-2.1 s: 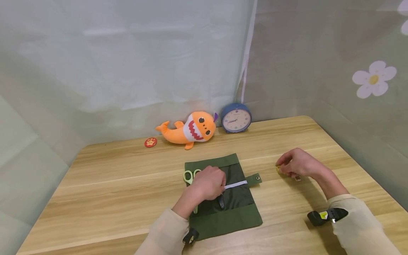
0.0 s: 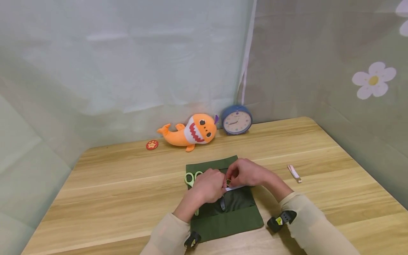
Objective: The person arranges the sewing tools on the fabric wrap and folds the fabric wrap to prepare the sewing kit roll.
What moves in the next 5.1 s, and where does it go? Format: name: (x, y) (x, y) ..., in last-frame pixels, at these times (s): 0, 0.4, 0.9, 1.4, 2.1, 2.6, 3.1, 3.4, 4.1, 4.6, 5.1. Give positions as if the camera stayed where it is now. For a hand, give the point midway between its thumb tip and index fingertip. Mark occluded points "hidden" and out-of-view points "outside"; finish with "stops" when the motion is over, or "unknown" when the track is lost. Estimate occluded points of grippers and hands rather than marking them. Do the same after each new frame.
small gold thimble ring: (229, 182) (229, 183) (229, 183) (229, 183) (228, 186) (228, 189) (228, 190) (229, 190) (229, 191) (229, 191) hidden
left hand: (215, 191) (215, 189) (216, 187) (217, 186) (216, 187) (215, 188) (216, 188) (216, 188) (218, 186) (224, 180) (230, 185)
right hand: (224, 183) (223, 181) (223, 183) (222, 182) (223, 187) (223, 190) (223, 192) (224, 191) (252, 162) (288, 171) (291, 180)

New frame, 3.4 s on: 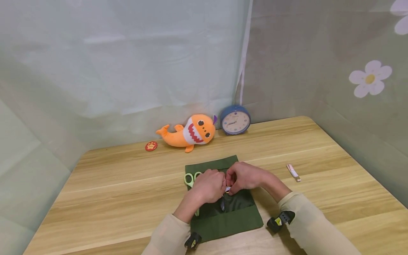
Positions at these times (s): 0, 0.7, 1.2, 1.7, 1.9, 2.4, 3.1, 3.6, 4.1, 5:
small white and pink needle case: (293, 173) (293, 173) (293, 173) (295, 172) (294, 172) (289, 168) (270, 160) (252, 166) (248, 171) (243, 175)
left hand: (215, 188) (217, 186) (223, 180) (229, 185) (230, 186) (229, 187) (230, 188) (228, 185) stops
right hand: (223, 191) (251, 161) (286, 170) (290, 180) (290, 181) (287, 175) (268, 165) (251, 164) (243, 164) (236, 166)

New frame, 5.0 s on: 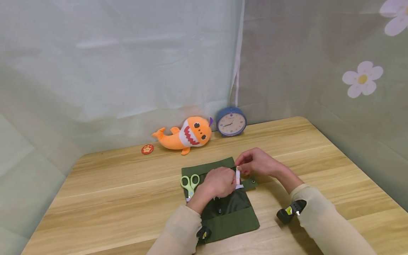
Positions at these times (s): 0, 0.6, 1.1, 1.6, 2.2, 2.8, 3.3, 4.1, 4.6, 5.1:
small white and pink needle case: (238, 176) (237, 181) (238, 184) (239, 187) (239, 187) (239, 187) (239, 187) (239, 187) (237, 186) (231, 181)
left hand: (225, 187) (225, 187) (225, 187) (225, 186) (225, 187) (214, 176) (179, 168) (178, 171) (176, 174) (168, 186)
right hand: (232, 168) (227, 171) (228, 175) (230, 178) (230, 179) (234, 170) (241, 192) (245, 224) (246, 223) (253, 209)

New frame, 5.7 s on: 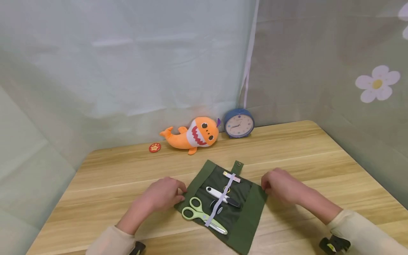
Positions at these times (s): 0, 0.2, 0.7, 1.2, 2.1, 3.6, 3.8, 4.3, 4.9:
green fabric wrap: (221, 206) (222, 206) (223, 198) (224, 198) (225, 198) (224, 197) (224, 196) (223, 192) (222, 189)
small gold thimble ring: (227, 189) (226, 189) (223, 185) stops
small white and pink needle case: (231, 177) (229, 177) (221, 172) (217, 172) stops
left hand: (177, 198) (176, 200) (181, 198) (182, 198) (182, 197) (185, 231) (184, 230) (182, 222) (181, 204)
right hand: (259, 192) (255, 189) (246, 179) (243, 172) (242, 171) (256, 217) (256, 214) (254, 206) (252, 189)

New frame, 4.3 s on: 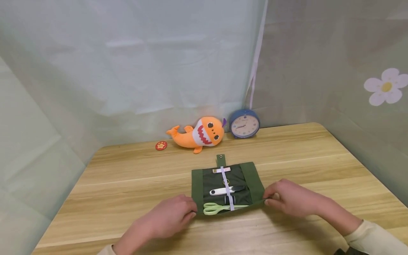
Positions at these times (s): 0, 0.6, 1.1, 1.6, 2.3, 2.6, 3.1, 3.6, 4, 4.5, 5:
green fabric wrap: (227, 191) (227, 187) (227, 186) (227, 186) (226, 186) (226, 186) (226, 186) (226, 183) (226, 179) (225, 176) (225, 173)
left hand: (187, 218) (186, 201) (185, 193) (186, 194) (191, 195) (189, 196) (189, 203) (189, 197) (187, 190) (188, 182) (188, 175)
right hand: (258, 206) (256, 189) (250, 185) (249, 187) (248, 187) (249, 191) (253, 193) (252, 185) (249, 177) (247, 169) (244, 167)

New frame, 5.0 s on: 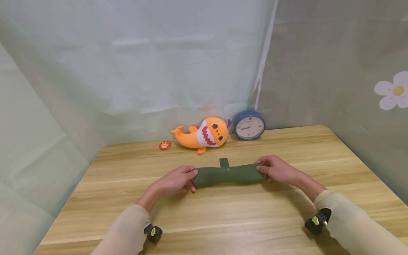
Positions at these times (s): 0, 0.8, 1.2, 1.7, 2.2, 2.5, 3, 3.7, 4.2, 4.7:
left hand: (191, 176) (191, 174) (191, 172) (202, 168) (217, 168) stops
right hand: (249, 169) (246, 167) (246, 167) (246, 167) (244, 164) (227, 158) (219, 161) stops

